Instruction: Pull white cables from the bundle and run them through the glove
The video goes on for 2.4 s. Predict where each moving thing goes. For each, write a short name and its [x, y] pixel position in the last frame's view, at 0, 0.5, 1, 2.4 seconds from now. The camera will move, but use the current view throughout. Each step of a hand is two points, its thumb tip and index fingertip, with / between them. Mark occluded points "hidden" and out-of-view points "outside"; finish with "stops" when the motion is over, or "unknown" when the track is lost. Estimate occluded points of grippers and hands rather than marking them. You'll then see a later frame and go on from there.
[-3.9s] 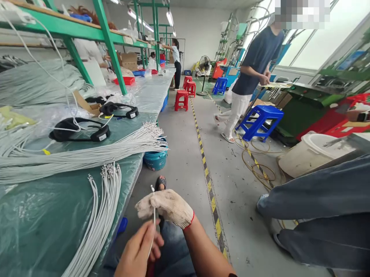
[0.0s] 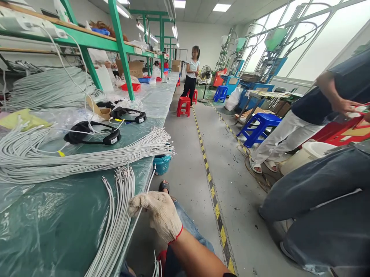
white cable: [134, 227] [143, 215] [179, 240] [178, 214]
right hand: [141, 198]/[132, 207] [155, 173]/[149, 179] [173, 205]/[161, 216] [180, 198]/[181, 209]

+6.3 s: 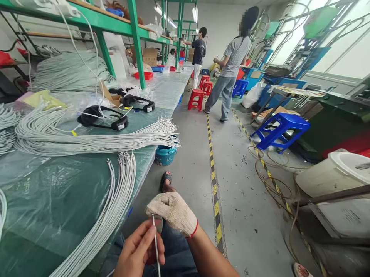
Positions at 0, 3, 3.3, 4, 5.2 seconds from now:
white cable: hidden [145, 215] [163, 229] [167, 231] hidden
right hand: [148, 204]/[147, 216] [160, 173]/[150, 179] [160, 194]/[149, 207] [170, 189]/[166, 195] [152, 199]/[152, 200]

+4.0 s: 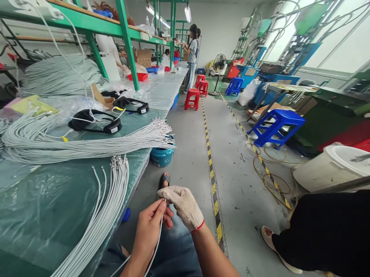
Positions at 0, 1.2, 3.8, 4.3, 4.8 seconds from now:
white cable: hidden hidden [130, 224] [145, 224] [151, 242]
left hand: [168, 201]/[171, 214] outside/[64, 268] unknown
right hand: [162, 193]/[159, 199] [145, 204]/[146, 204] [139, 191]/[133, 203] [149, 192]/[144, 201] [155, 194]/[151, 203]

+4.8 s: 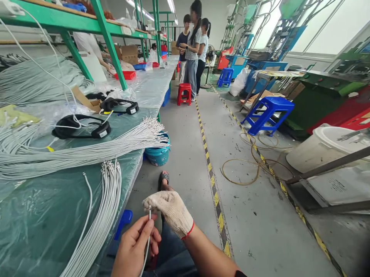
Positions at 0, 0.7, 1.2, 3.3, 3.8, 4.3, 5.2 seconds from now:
white cable: [147, 246] [137, 240] outside hidden hidden hidden hidden
white cable: hidden hidden hidden [114, 219] [127, 213] [160, 247] [169, 204]
left hand: [154, 220]/[156, 220] [139, 255]/[141, 244] outside unknown
right hand: [147, 197]/[146, 206] [165, 191]/[168, 190] [122, 236]/[123, 236] [124, 187]/[117, 198] [144, 166]/[138, 170] [146, 209]/[140, 217] [164, 193]/[171, 206]

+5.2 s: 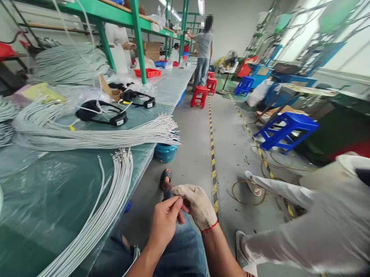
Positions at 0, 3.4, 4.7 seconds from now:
white cable: hidden [156, 224] [163, 216]
right hand: [175, 188]/[179, 203] [162, 215]/[149, 221] [167, 202]/[167, 206]

